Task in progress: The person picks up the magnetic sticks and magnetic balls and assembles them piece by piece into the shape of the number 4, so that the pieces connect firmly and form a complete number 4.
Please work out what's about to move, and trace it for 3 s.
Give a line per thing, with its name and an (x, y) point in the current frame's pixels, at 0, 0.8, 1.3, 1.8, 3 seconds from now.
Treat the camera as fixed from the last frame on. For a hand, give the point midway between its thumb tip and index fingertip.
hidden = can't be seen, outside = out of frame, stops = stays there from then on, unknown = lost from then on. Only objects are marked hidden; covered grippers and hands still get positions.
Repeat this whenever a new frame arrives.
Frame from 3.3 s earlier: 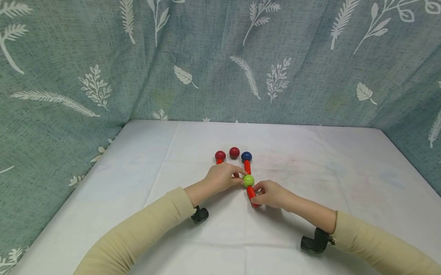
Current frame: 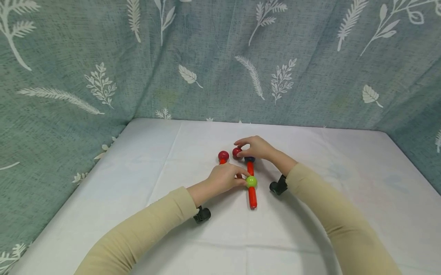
dark red magnetic ball: (237, 153) (238, 153) (246, 150) (258, 158) (262, 209)
right hand: (228, 150) (228, 151) (236, 150) (249, 158) (251, 209)

